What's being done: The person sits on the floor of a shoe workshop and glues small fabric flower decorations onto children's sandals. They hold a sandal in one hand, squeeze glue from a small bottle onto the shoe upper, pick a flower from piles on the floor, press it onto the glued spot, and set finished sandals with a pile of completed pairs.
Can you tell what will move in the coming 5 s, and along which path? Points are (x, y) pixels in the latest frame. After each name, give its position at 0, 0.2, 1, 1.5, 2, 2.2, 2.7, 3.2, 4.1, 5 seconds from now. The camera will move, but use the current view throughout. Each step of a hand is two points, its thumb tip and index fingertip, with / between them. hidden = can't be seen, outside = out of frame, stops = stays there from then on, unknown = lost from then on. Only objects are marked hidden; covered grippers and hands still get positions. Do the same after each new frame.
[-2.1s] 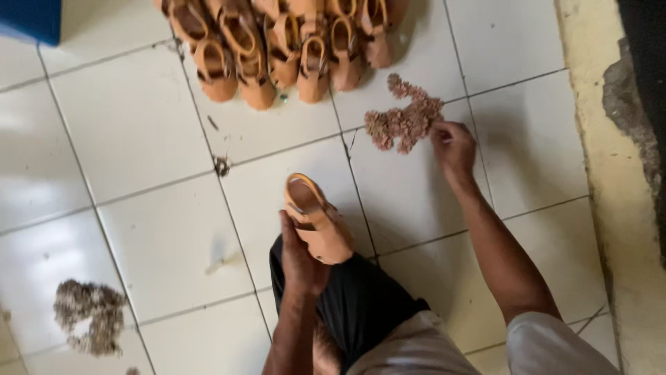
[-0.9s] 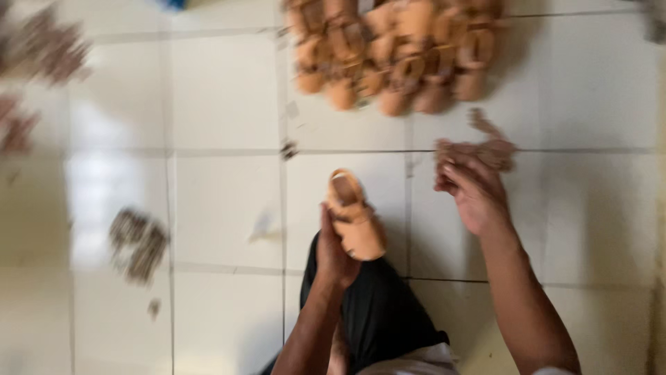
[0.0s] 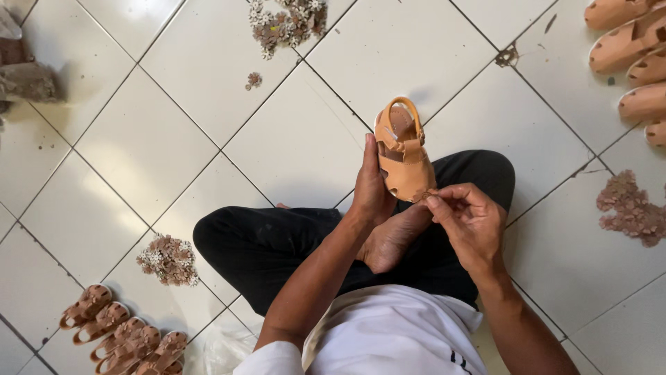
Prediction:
tan child's sandal: (404, 154) (386, 154) (357, 150) (359, 154) (373, 183) (378, 187) (352, 208) (332, 191) (336, 187) (319, 173)
small tan fabric flower: (421, 196) (401, 190) (372, 166) (370, 175) (376, 211) (380, 217) (351, 242) (334, 220) (341, 213) (326, 190)
left hand: (368, 138)/(405, 135) (349, 137)/(389, 132) (317, 142)/(355, 132) (324, 135)/(371, 141) (348, 153)/(377, 162) (354, 161)/(381, 165) (328, 172)/(361, 181) (304, 156)/(338, 171) (306, 155)/(341, 173) (286, 156)/(328, 154)
right hand: (433, 200)/(435, 196) (410, 197)/(414, 193) (382, 175)/(385, 177) (399, 181)/(397, 180) (378, 221)/(375, 197) (376, 226)/(378, 222) (347, 249)/(348, 243) (332, 234)/(336, 230) (337, 223)/(337, 222) (349, 197)/(341, 171)

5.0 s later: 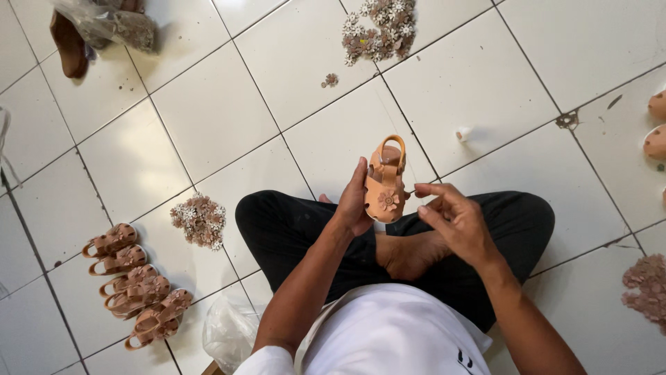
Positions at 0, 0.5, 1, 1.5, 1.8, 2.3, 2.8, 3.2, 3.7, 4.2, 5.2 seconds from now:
tan child's sandal: (386, 183) (379, 169) (378, 151) (415, 139) (420, 143) (414, 149) (425, 130) (416, 135) (416, 153) (413, 151) (384, 144)
small white glue bottle: (463, 134) (463, 134) (463, 134) (463, 134) (463, 134) (463, 134) (472, 130) (471, 173) (452, 188) (452, 191) (465, 208)
small tan fabric flower: (388, 200) (388, 185) (387, 170) (419, 165) hidden hidden hidden hidden hidden hidden (393, 165)
left hand: (363, 160)/(398, 169) (352, 153)/(384, 157) (348, 137)/(380, 136) (403, 162)/(390, 141) (426, 161)/(417, 145) (416, 163)/(412, 151) (423, 152)/(424, 139) (416, 154)/(417, 139) (415, 173)/(417, 153) (415, 173)/(413, 154) (392, 167)/(386, 160)
right hand: (417, 211)/(415, 186) (394, 231)/(399, 190) (447, 161)/(449, 155) (410, 175)/(440, 136) (415, 182)/(443, 145) (440, 188)/(463, 157) (461, 123)/(479, 120) (473, 175)/(473, 163) (459, 191)/(454, 179) (459, 191)/(455, 178) (457, 210)/(467, 200)

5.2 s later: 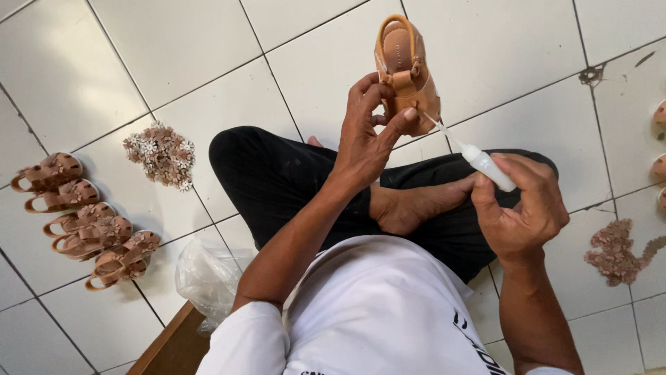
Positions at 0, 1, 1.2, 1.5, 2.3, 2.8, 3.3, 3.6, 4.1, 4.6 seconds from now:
tan child's sandal: (406, 79) (413, 76) (412, 75) (412, 78) (401, 87) (400, 86) (400, 88) (398, 89) (434, 114) (448, 116)
small white glue bottle: (486, 167) (485, 156) (483, 155) (493, 152) (481, 157) (473, 152) (474, 152) (486, 150) (469, 101) (484, 103)
small tan fabric flower: (413, 108) hidden hidden hidden hidden hidden hidden hidden (448, 149) (459, 147)
left hand: (414, 111)/(402, 101) (422, 106)/(407, 95) (422, 106)/(407, 93) (418, 107)/(404, 99) (405, 107)/(394, 91) (405, 107)/(396, 95) (404, 109)/(396, 102) (399, 109)/(393, 102) (440, 152)/(437, 118) (466, 155)/(462, 127)
right hand: (482, 169)/(499, 159) (479, 158)/(497, 146) (478, 156)/(497, 144) (489, 153)/(507, 142) (472, 159)/(491, 145) (463, 156)/(483, 140) (465, 156)/(484, 140) (481, 152)/(499, 139) (487, 108)/(463, 99) (503, 108)/(474, 97)

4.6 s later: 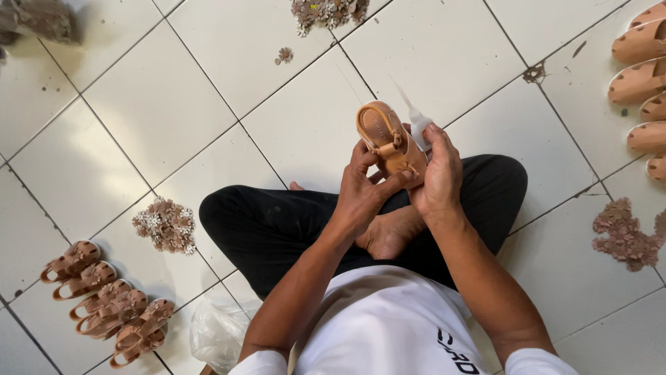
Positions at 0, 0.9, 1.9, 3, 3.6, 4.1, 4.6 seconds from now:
tan child's sandal: (391, 145) (388, 142) (385, 142) (334, 101) (348, 117) (315, 150) (315, 144)
small white glue bottle: (420, 127) (419, 125) (418, 126) (447, 89) (438, 92) stops
small tan fabric flower: (409, 170) (404, 170) (402, 172) (349, 116) (377, 141) (359, 154) (342, 166)
left hand: (412, 177)/(405, 152) (410, 176)/(398, 128) (408, 176)/(401, 133) (295, 99)/(334, 104) (328, 144)/(347, 127) (275, 154)/(316, 135) (271, 141)/(323, 123)
right hand: (439, 127)/(414, 122) (436, 123)/(414, 117) (433, 124)/(415, 117) (436, 82)/(452, 82) (354, 152)/(374, 114) (341, 176)/(346, 152) (368, 177)/(370, 160)

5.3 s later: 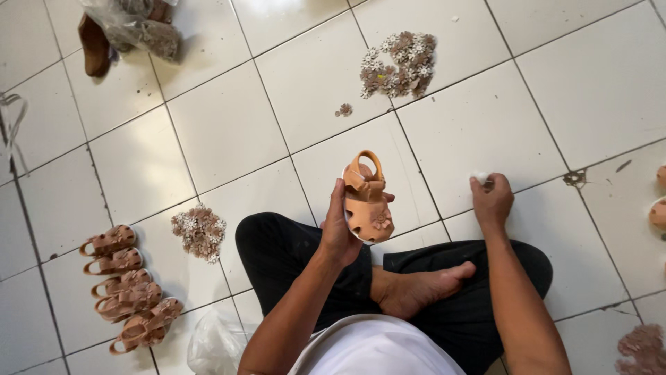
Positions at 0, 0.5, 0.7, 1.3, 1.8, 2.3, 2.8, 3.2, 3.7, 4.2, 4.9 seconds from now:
tan child's sandal: (367, 200) (378, 216) (374, 222) (377, 229) (379, 227) (380, 225) (381, 228) (381, 229) (381, 230) stops
small white glue bottle: (481, 179) (470, 241) (454, 262) (428, 261) (430, 258) (432, 253) (435, 259) stops
left hand: (339, 181)/(376, 181) (355, 203)/(365, 194) (355, 209)/(362, 198) (357, 213)/(367, 204) (359, 212)/(367, 204) (361, 210)/(370, 202) (361, 212)/(371, 205) (361, 212)/(371, 206) (361, 212)/(371, 205) stops
right hand: (469, 173)/(485, 171) (474, 248)/(475, 234) (457, 264)/(467, 251) (431, 264)/(439, 251) stops

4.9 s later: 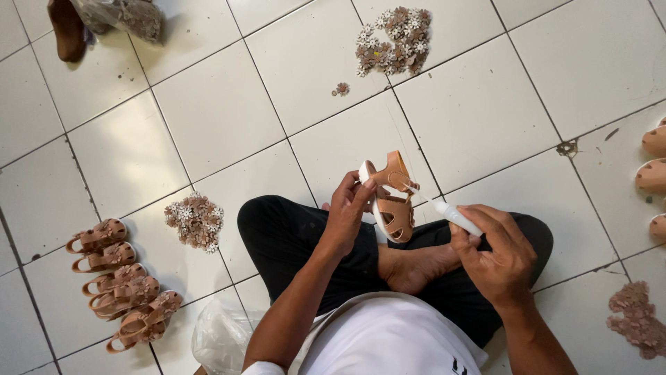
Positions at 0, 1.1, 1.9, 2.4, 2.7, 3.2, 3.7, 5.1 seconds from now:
tan child's sandal: (389, 198) (346, 176) (375, 187) (383, 197) (384, 198) (399, 207) (522, 247) (588, 281)
small white glue bottle: (458, 218) (478, 144) (473, 150) stops
small tan fabric flower: hidden (370, 192) (397, 204) (404, 218) (404, 218) (463, 246) (521, 274) (586, 308)
left hand: (371, 182)/(376, 176) (321, 162)/(334, 161) (349, 169)/(360, 177) (356, 176)/(374, 176) (358, 177)/(373, 180) (376, 182)/(387, 184) (526, 218)/(523, 221) (616, 260)/(577, 252)
right hand: (454, 220)/(465, 206) (467, 137)/(481, 140) (509, 213)/(517, 212) (508, 214)/(514, 216) (509, 211)/(512, 217) (543, 231)/(548, 228) (575, 322)/(579, 323) outside

